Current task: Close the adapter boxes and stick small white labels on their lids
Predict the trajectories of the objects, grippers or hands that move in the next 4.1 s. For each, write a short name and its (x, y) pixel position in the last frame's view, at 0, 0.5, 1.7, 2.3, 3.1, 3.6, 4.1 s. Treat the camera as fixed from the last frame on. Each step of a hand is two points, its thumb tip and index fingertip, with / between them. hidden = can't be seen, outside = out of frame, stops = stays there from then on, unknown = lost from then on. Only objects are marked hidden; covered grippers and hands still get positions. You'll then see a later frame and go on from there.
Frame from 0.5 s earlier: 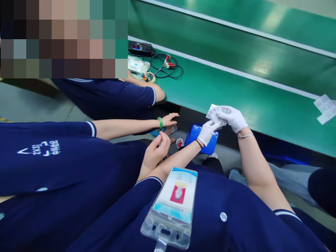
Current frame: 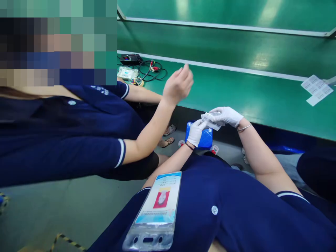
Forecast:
grid sheet of small labels: (212, 122) (218, 122) (225, 123) (239, 118) (263, 101) (245, 91) (219, 91)
narrow white label sheet: hidden hidden (236, 116) (250, 113) (277, 90) (253, 81) (223, 79)

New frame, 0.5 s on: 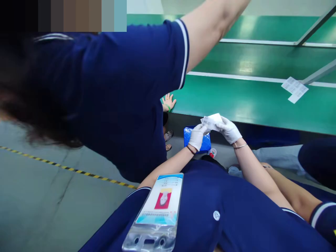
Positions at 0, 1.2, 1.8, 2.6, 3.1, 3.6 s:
grid sheet of small labels: (211, 122) (218, 123) (230, 118) (249, 100) (232, 93) (210, 95)
narrow white label sheet: hidden (227, 116) (239, 112) (259, 90) (238, 83) (212, 84)
left hand: (208, 125)/(209, 124) (211, 131)/(212, 136) (245, 2)/(253, 16) (198, 138)/(197, 137) (188, 141)/(187, 141) (180, 119)/(179, 119)

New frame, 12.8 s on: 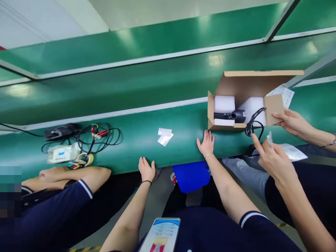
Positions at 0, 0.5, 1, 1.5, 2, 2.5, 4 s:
brown cardboard adapter box: (244, 104) (244, 104) (244, 104) (244, 104) (244, 104) (244, 104) (197, 109)
small white label: hidden hidden hidden hidden (187, 156) hidden (187, 101)
left hand: (153, 160)/(144, 156) (153, 154)/(143, 152) (154, 154)/(145, 151) (173, 157)/(172, 152) (185, 158)/(185, 156) (187, 166)/(188, 166) (177, 125)/(181, 121)
right hand: (198, 140)/(204, 131) (193, 151)/(194, 142) (192, 154)/(192, 143) (192, 157)/(189, 149) (189, 162)/(185, 158) (189, 167)/(189, 166) (182, 102)/(189, 102)

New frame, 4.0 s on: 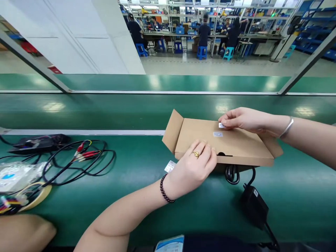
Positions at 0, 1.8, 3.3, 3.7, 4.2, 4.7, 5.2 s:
grid sheet of small labels: (172, 180) (172, 180) (197, 202) (196, 200) (195, 198) (195, 194) (197, 195)
left hand: (209, 157)/(215, 151) (162, 175)/(163, 165) (193, 204)/(190, 196) (197, 202)/(192, 181) (198, 200)/(200, 193) (198, 204)/(199, 193) (199, 204)/(199, 197)

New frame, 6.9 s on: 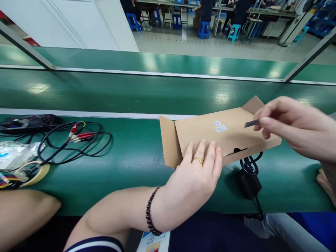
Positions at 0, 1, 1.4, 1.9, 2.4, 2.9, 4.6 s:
brown cardboard adapter box: (218, 137) (216, 139) (216, 139) (216, 139) (216, 139) (216, 138) (220, 117)
black power adapter with cable: (250, 183) (250, 183) (250, 183) (250, 183) (250, 183) (250, 183) (252, 109)
small silver-white label: (252, 123) (221, 131) (220, 131) (220, 131) (220, 131) (220, 131) hidden
left hand: (211, 169)/(219, 150) (221, 163)/(226, 148) (221, 164)/(227, 148) (220, 163)/(226, 147) (220, 163)/(226, 147) (221, 164)/(227, 149) (214, 59)/(213, 56)
right hand: (260, 119)/(261, 119) (220, 126)/(227, 128) (220, 126)/(226, 128) (220, 126)/(226, 128) (221, 126)/(226, 129) (222, 127)/(226, 129) (238, 135)/(252, 90)

